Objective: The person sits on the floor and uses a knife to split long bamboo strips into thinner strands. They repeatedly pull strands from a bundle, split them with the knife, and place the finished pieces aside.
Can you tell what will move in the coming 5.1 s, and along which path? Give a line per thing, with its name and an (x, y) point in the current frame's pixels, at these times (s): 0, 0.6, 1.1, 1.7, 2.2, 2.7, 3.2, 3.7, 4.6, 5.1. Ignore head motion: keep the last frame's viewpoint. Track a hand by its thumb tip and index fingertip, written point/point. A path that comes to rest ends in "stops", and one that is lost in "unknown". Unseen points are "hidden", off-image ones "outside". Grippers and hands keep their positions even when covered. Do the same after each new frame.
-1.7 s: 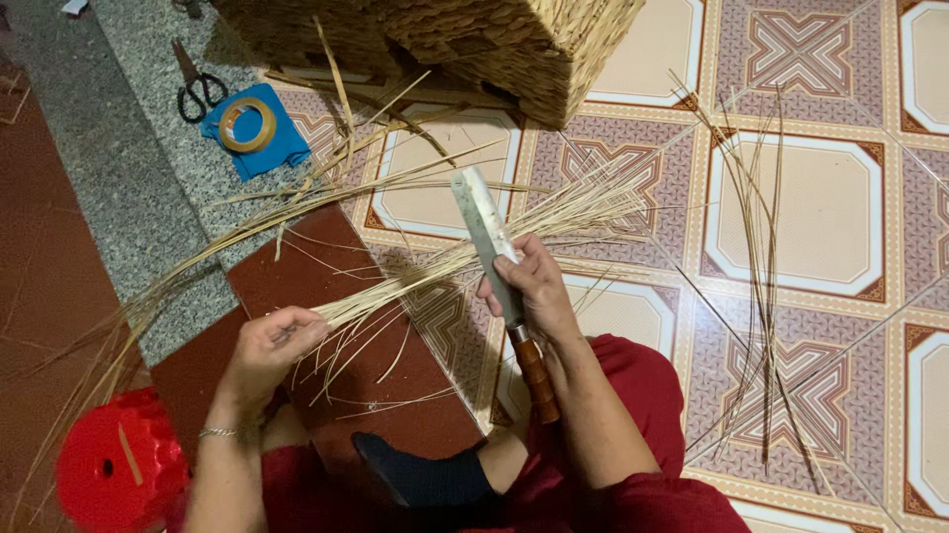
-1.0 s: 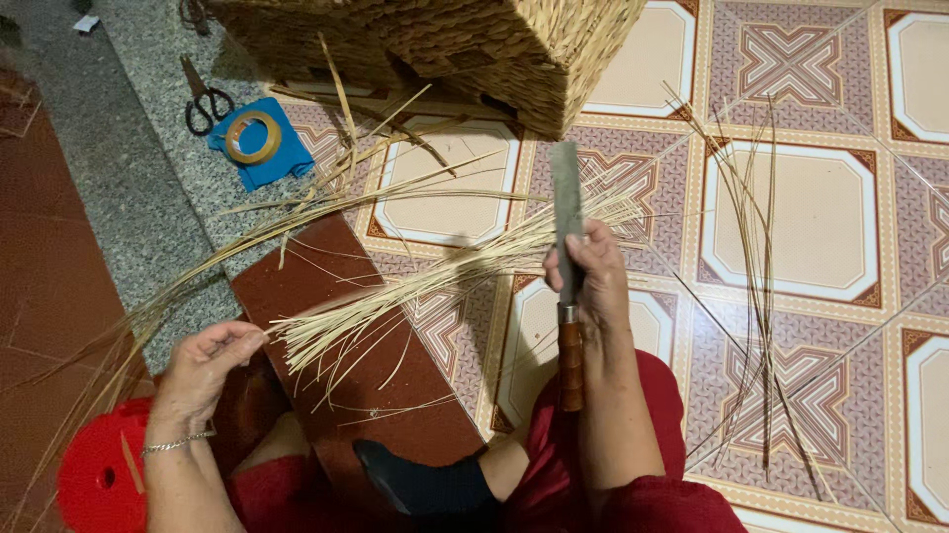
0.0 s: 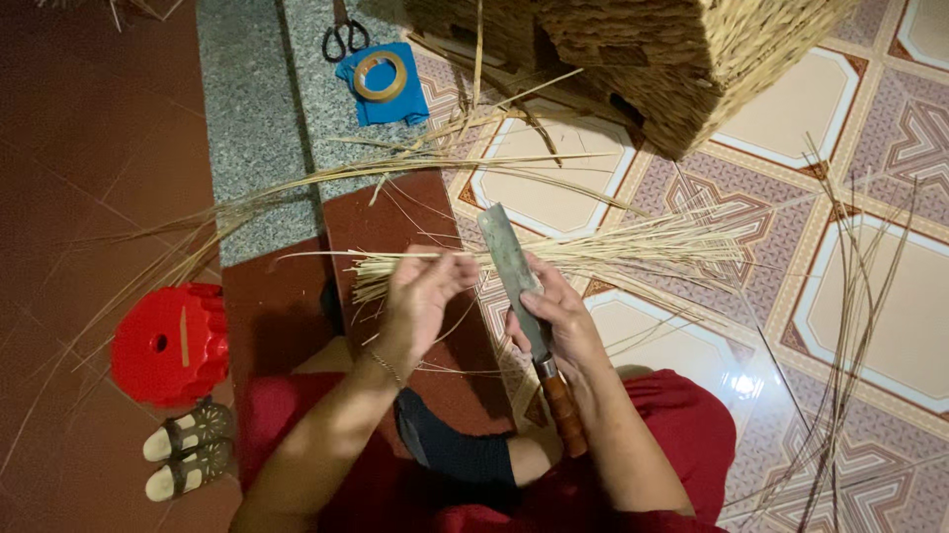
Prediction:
wooden-handled knife: (534, 329) (570, 307) (519, 333) (556, 318) (595, 312) (613, 310) (602, 312) (530, 326) (566, 316) (586, 314)
thin bamboo strip: (423, 256) (477, 256) (572, 260) (574, 264) (532, 273) (468, 276) (488, 260) (546, 275) (512, 283) (478, 290)
left hand: (445, 255)/(448, 253) (459, 261)/(458, 245) (479, 295)/(482, 290) (447, 301)/(449, 297) (414, 299)/(418, 296) (377, 295)/(381, 289) (421, 263)/(433, 263) (482, 303)/(487, 298) (452, 308)/(455, 304) (426, 307)/(431, 302)
right hand: (525, 294)/(516, 260) (566, 273)/(566, 251) (510, 301)/(509, 292) (556, 287)/(558, 275) (594, 275)/(599, 265) (620, 267)/(626, 263) (597, 277)/(590, 263) (521, 296)/(521, 286) (565, 285)/(571, 271) (586, 281)/(596, 267)

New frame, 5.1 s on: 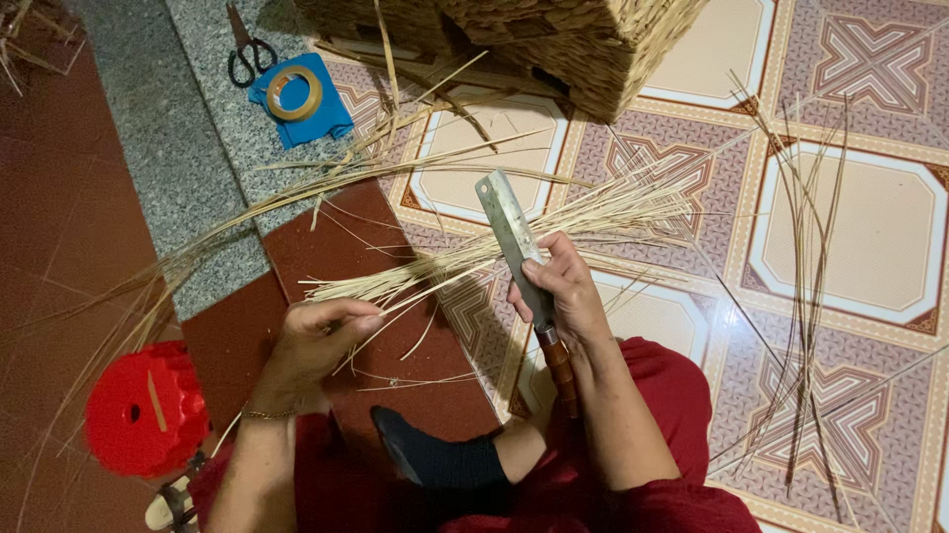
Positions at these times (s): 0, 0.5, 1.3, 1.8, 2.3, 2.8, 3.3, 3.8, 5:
wooden-handled knife: (535, 296) (562, 283) (565, 283) (514, 296) (599, 260) (462, 328) (488, 315) (525, 298) (502, 307)
thin bamboo strip: (423, 295) (379, 311) (370, 288) (454, 259) (452, 248) (522, 202) (520, 232) (475, 274) (440, 307)
left hand: (374, 323)/(378, 316) (352, 328)/(355, 318) (353, 296)/(356, 290) (413, 277)/(413, 267) (365, 296)/(374, 294) (420, 308)/(433, 312) (412, 322)/(422, 328) (374, 342)/(383, 346) (417, 296)/(384, 254)
right hand: (528, 264)/(536, 246) (555, 250)/(562, 234) (558, 250)/(555, 219) (508, 271)/(491, 235) (605, 227)/(598, 179) (450, 313)/(444, 290) (473, 292)/(473, 275) (516, 270)/(520, 249) (500, 265)/(512, 247)

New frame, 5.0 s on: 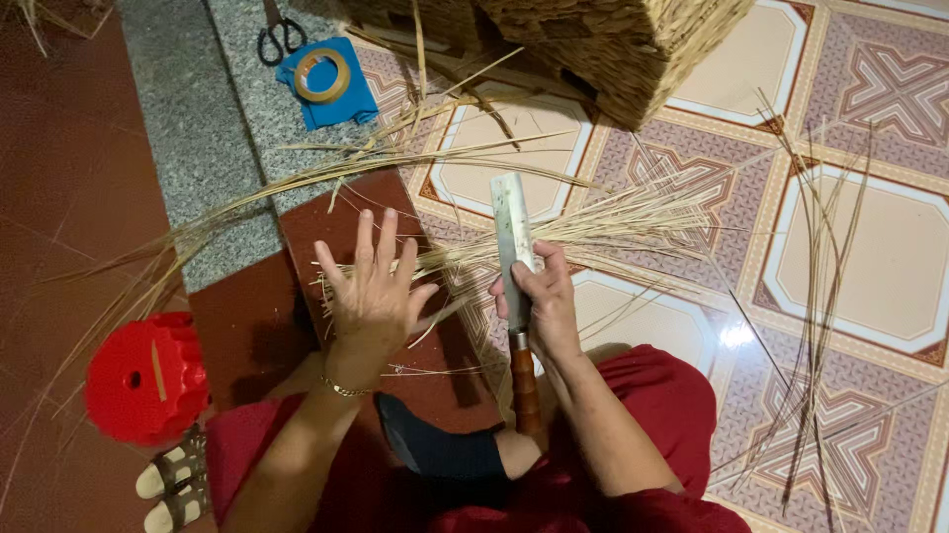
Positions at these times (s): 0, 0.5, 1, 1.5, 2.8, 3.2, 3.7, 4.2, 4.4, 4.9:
wooden-handled knife: (517, 305) (496, 317) (533, 305) (572, 303) (584, 308) (566, 287) (587, 284) (656, 260) (663, 261) (644, 264)
thin bamboo strip: (452, 301) (463, 297) (429, 295) (338, 263) (819, 388) (819, 388) hidden hidden hidden hidden
left hand: (434, 288)/(405, 243) (461, 304)/(468, 290) (418, 305)/(424, 299) (331, 280)/(332, 268) (858, 361)/(883, 367) (672, 352)/(697, 346) (438, 303)/(439, 296) (476, 239)/(477, 244) (494, 241)/(490, 237) (472, 242)/(476, 242)
right hand: (519, 264)/(531, 247) (494, 279)/(504, 260) (528, 264)/(533, 248) (586, 248)/(579, 237) (599, 249)/(595, 239) (577, 254)/(572, 244) (610, 229)/(594, 231) (692, 214)/(677, 210) (700, 213)/(685, 214) (669, 222)/(659, 207)

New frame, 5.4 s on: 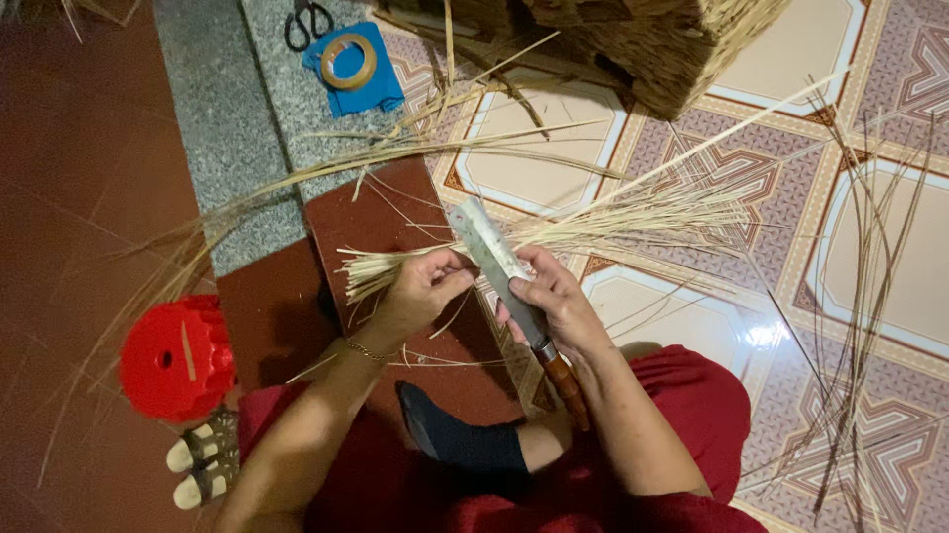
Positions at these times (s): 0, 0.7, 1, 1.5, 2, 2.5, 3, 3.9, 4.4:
wooden-handled knife: (523, 314) (521, 318) (516, 319) (543, 306) (562, 300) (527, 317) (568, 297) (553, 302) (579, 294)
long pale bamboo strip: (578, 212) (640, 188) (634, 190) (657, 205) (657, 219) (587, 237) (583, 244) (497, 271) (471, 274)
left hand: (473, 275)/(472, 278) (474, 286)/(476, 281) (468, 294)/(467, 293) (453, 297)/(456, 299) (425, 294)/(427, 295) (467, 296)/(472, 298) (426, 297)/(429, 299) (444, 293)/(447, 295) (413, 290)/(421, 291)
right hand: (514, 282)/(510, 257) (510, 290)/(511, 275) (508, 292)/(507, 279) (538, 276)/(540, 264) (559, 267)/(564, 256) (516, 286)/(519, 274) (568, 262)/(573, 251) (549, 272)/(554, 258) (580, 260)/(585, 249)

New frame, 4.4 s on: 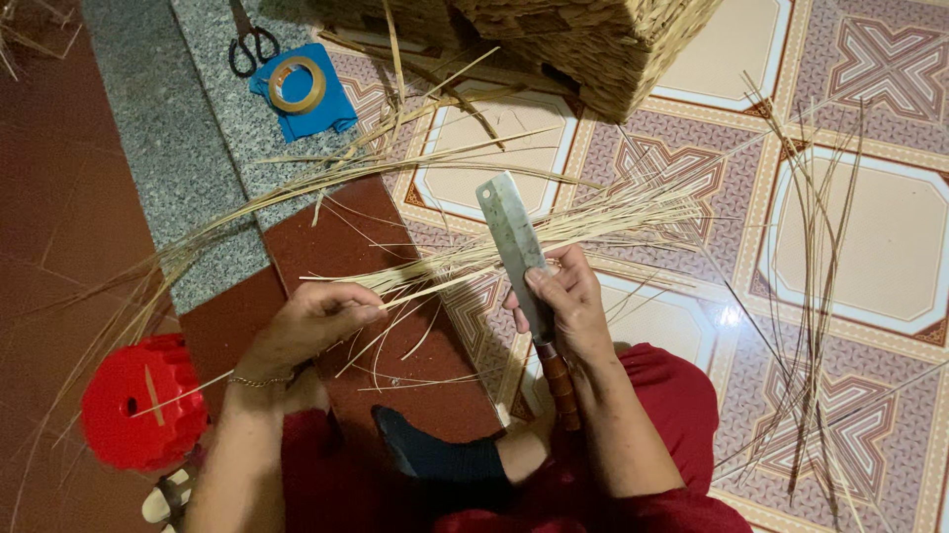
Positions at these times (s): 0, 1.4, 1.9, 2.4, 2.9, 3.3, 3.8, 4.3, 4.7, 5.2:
wooden-handled knife: (537, 302) (563, 282) (522, 293) (535, 313) (508, 312) (482, 330) (522, 309) (515, 312) (489, 334) (536, 306)
long pale bamboo strip: (430, 292) (395, 247) (294, 239) (501, 55) (551, 219) (540, 245) (525, 258) (475, 279) (438, 303) (440, 291)
left hand: (374, 313)/(383, 313) (432, 310)/(429, 304) (352, 238)/(376, 228) (390, 263)/(410, 254) (428, 297)/(434, 290) (433, 305)/(429, 300) (402, 303)/(401, 302) (415, 309)/(416, 304) (424, 314)/(425, 311) (387, 313)/(391, 309)
right hand: (534, 269)/(539, 258) (569, 240)/(566, 210) (516, 250)/(510, 225) (525, 284)/(514, 221) (498, 281)/(499, 256) (469, 301)/(473, 293) (514, 274)/(516, 264) (504, 275)/(514, 269) (476, 299)/(481, 291) (532, 270)/(531, 261)

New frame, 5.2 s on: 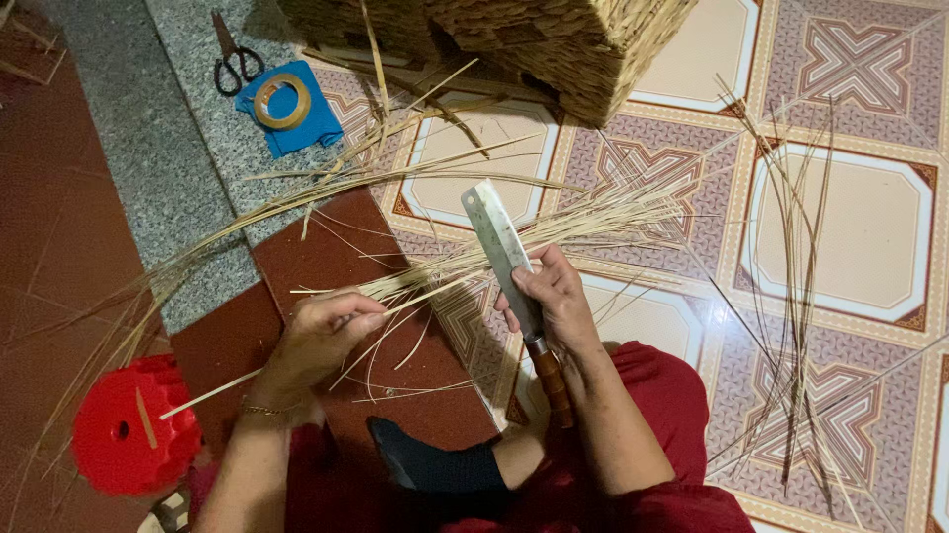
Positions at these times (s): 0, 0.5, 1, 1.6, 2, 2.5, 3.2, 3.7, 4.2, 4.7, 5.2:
wooden-handled knife: (525, 305) (554, 293) (548, 291) (469, 338) (483, 331) (478, 333) (477, 333) (537, 293) (462, 348) (465, 343) (509, 311)
long pale bamboo strip: (430, 295) (395, 295) (405, 285) (506, 259) (505, 247) (484, 260) (413, 295) (447, 280) (514, 261) (521, 250) (510, 260)
left hand: (379, 318)/(382, 315) (352, 316)/(354, 315) (365, 300)/(366, 294) (421, 313)/(422, 308) (413, 309)/(417, 309) (412, 313)/(422, 314) (406, 303)/(408, 302) (381, 316)/(388, 311) (417, 315)/(420, 315) (422, 317)/(423, 316) (406, 320)/(409, 318)
right hand: (519, 270)/(518, 261) (549, 252)/(553, 248) (544, 252)/(540, 223) (454, 310)/(454, 301) (470, 297)/(468, 282) (464, 303)/(463, 283) (462, 305)/(457, 277) (526, 256)/(531, 243) (445, 317)/(442, 303) (452, 315)/(456, 308) (499, 279)/(501, 275)

